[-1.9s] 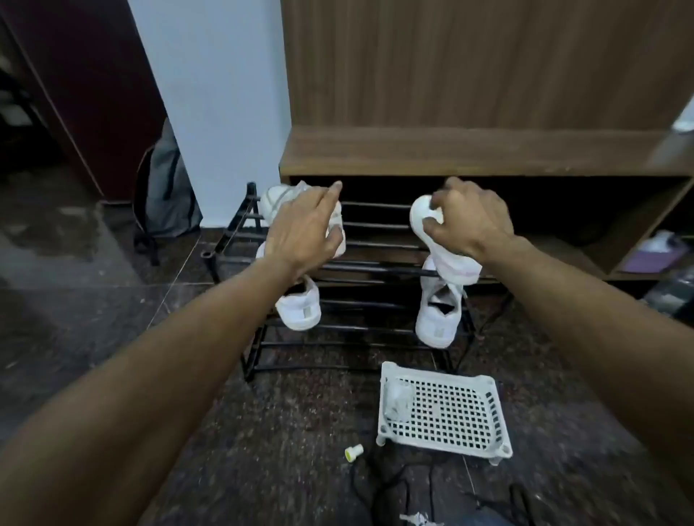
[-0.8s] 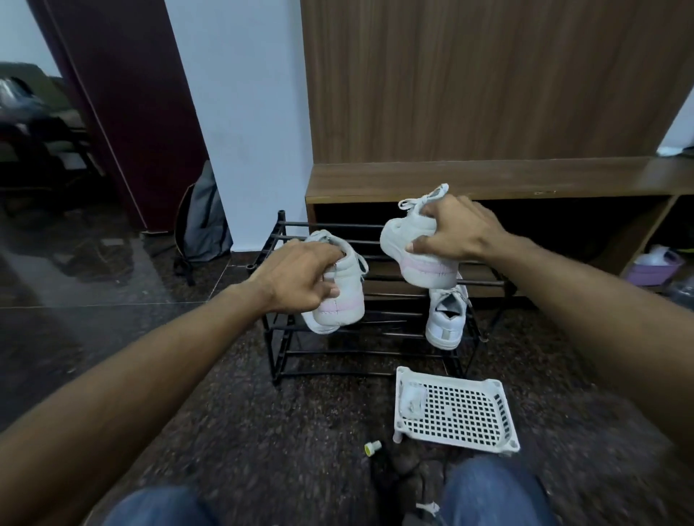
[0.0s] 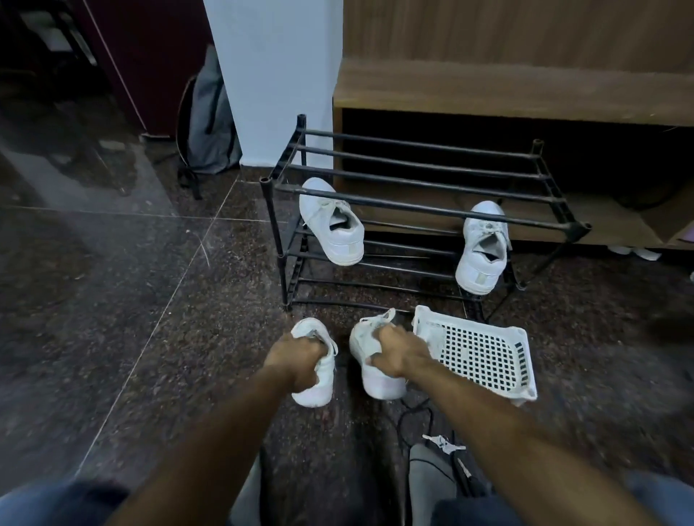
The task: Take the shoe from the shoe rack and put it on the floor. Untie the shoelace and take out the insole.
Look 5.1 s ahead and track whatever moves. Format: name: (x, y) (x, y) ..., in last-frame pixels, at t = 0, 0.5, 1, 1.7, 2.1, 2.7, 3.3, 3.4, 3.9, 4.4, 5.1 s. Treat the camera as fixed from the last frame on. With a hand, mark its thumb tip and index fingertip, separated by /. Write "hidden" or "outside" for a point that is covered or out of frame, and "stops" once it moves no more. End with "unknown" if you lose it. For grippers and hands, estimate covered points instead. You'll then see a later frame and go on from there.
off-white sneaker with pink insole: (313, 363) (325, 351) stops
off-white sneaker with pink insole: (375, 356) (361, 347) (362, 354) stops
white lace-up sneaker: (331, 221) (331, 221) (331, 221) (338, 216) (344, 255) (245, 397) (234, 421) stops
white lace-up sneaker: (484, 247) (484, 247) (484, 247) (483, 245) (459, 273) (321, 381) (299, 430) (298, 430) (300, 438) (303, 439) (314, 458)
left hand: (315, 368)/(320, 352) (312, 418)/(325, 393) (359, 318)/(359, 312) (354, 243)/(345, 230) (356, 264)/(348, 243) (264, 389)/(258, 363) (264, 481)/(264, 468) (265, 478)/(264, 469) (304, 435)/(301, 435) (296, 420)/(295, 430) (267, 405)/(276, 405)
right hand: (367, 358)/(377, 337) (349, 378)/(355, 370) (391, 309)/(392, 310) (470, 268)/(477, 253) (452, 258)/(463, 250) (318, 391)/(331, 379) (323, 510)/(309, 498) (320, 508)/(305, 503) (330, 454)/(327, 448) (332, 459)/(331, 451) (344, 481)/(341, 466)

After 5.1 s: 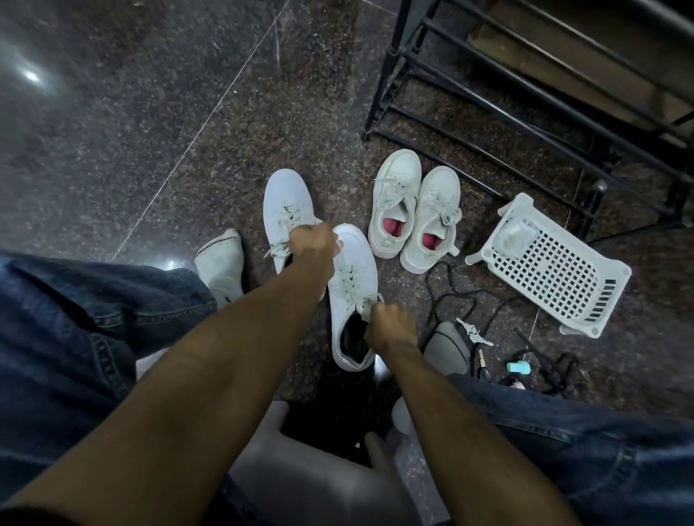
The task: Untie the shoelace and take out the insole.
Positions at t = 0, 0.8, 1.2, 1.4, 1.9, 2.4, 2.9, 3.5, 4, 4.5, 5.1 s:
left hand: (323, 232)/(332, 236) (355, 281)/(339, 291) (318, 248)/(324, 252) (311, 204)/(315, 213) (356, 316)/(344, 325) (366, 186)/(367, 190) (360, 316)/(357, 303) (331, 277)/(326, 257) (329, 321)/(329, 308) (349, 307)/(352, 296) (369, 303)/(364, 309)
right hand: (376, 327)/(376, 313) (372, 330)/(375, 318) (375, 331)/(375, 317) (379, 332)/(380, 317) (365, 318)/(362, 310) (361, 319)/(360, 315) (394, 240)/(398, 240) (354, 335)/(373, 311) (387, 316)/(390, 308) (378, 319)/(381, 307) (383, 322)/(390, 299)

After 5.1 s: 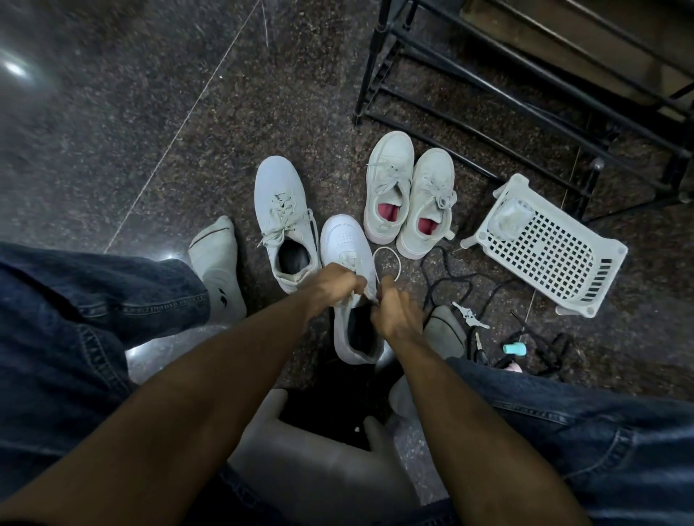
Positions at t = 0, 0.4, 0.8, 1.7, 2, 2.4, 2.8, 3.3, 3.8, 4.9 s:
dark gray insole: hidden hidden hidden hidden hidden hidden hidden hidden (368, 306) (379, 322)
left hand: (363, 290)/(358, 296) (353, 289)/(350, 280) (354, 298)/(349, 294) (355, 274)/(347, 284) (355, 277)/(349, 286) (354, 282)/(346, 290) (353, 281)/(348, 288) (355, 280)/(351, 288) (357, 282)/(353, 290) (361, 284)/(357, 287)
right hand: (378, 308)/(385, 285) (382, 301)/(386, 295) (379, 306)/(382, 298) (389, 305)/(391, 296) (369, 316)/(370, 314) (354, 330)/(376, 310) (354, 303)/(362, 307) (359, 323)/(379, 313) (361, 313)/(381, 312) (378, 310)/(373, 308)

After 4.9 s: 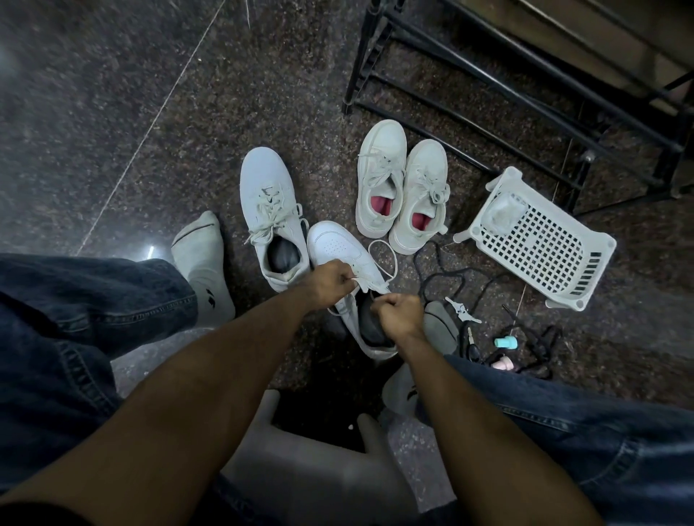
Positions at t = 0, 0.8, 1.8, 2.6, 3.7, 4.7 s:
white lace-up sneaker: (273, 218) (273, 218) (273, 218) (273, 218) (276, 246) (266, 275)
white lace-up sneaker: (351, 287) (354, 289) (350, 287) (319, 160) stops
dark gray insole: (373, 322) (391, 325) (437, 283) (365, 277) (351, 280) (351, 280)
left hand: (354, 282)/(349, 285) (356, 285)/(350, 291) (355, 306)/(326, 285) (307, 165)/(303, 145) (273, 256)/(279, 244) (200, 86)/(200, 92)
right hand: (371, 309)/(367, 307) (396, 319)/(402, 312) (461, 289)/(473, 288) (372, 307)/(384, 294) (299, 285)/(313, 277) (323, 306)/(328, 298)

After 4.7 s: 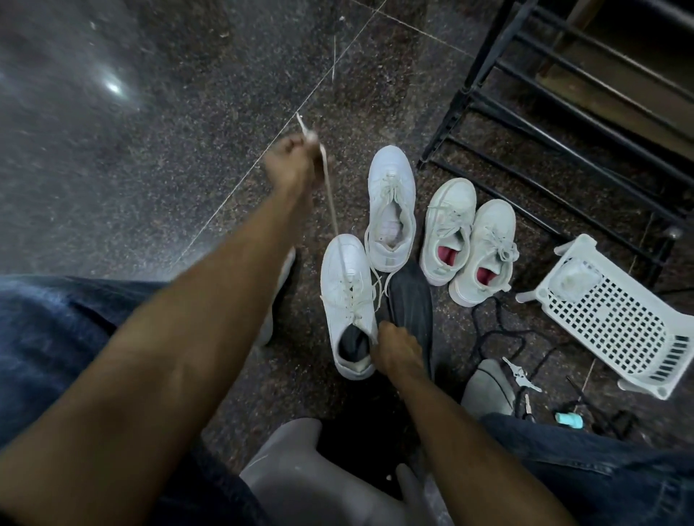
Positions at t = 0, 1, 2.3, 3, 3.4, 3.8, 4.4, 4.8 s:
white lace-up sneaker: (349, 306) (352, 310) (360, 336) (361, 345) (360, 335) (365, 337) (364, 332) (365, 327)
left hand: (316, 143)/(317, 148) (366, 300)/(342, 298) (339, 343)/(355, 346) (351, 239)/(351, 249) (361, 353)/(352, 337) (347, 350)/(337, 330) (356, 368)/(357, 356) (359, 352)/(357, 350)
right hand: (381, 344)/(385, 337) (378, 333)/(378, 325) (373, 361)/(365, 366) (402, 312)/(409, 301) (368, 360)/(383, 346) (391, 357)/(393, 353) (385, 361)/(391, 367) (386, 360)/(392, 365)

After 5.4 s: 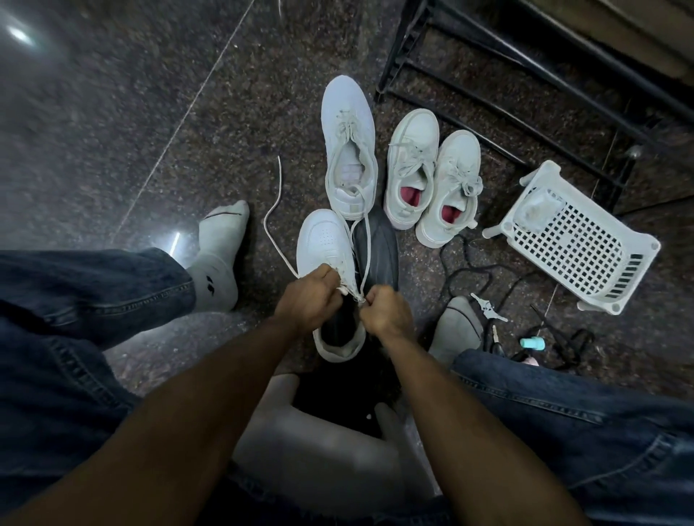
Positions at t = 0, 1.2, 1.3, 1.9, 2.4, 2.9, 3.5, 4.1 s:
white lace-up sneaker: (330, 282) (332, 284) (333, 285) (331, 286) (335, 289) (333, 288) (330, 293) (281, 235)
dark gray insole: hidden hidden (347, 307) (345, 318) (363, 333) (388, 349) (377, 342) (389, 299)
left hand: (338, 292)/(329, 288) (340, 287)/(338, 289) (340, 286)/(339, 288) (337, 288)/(335, 289) (341, 293)/(339, 294) (346, 293)/(342, 293) (340, 291)/(331, 294) (286, 226)/(274, 225)
right hand: (366, 309)/(364, 310) (340, 322)/(354, 310) (345, 311)/(352, 308) (356, 315)/(353, 316) (369, 318)/(368, 322) (367, 345)/(396, 330) (400, 370)/(399, 348) (380, 325)/(394, 294)

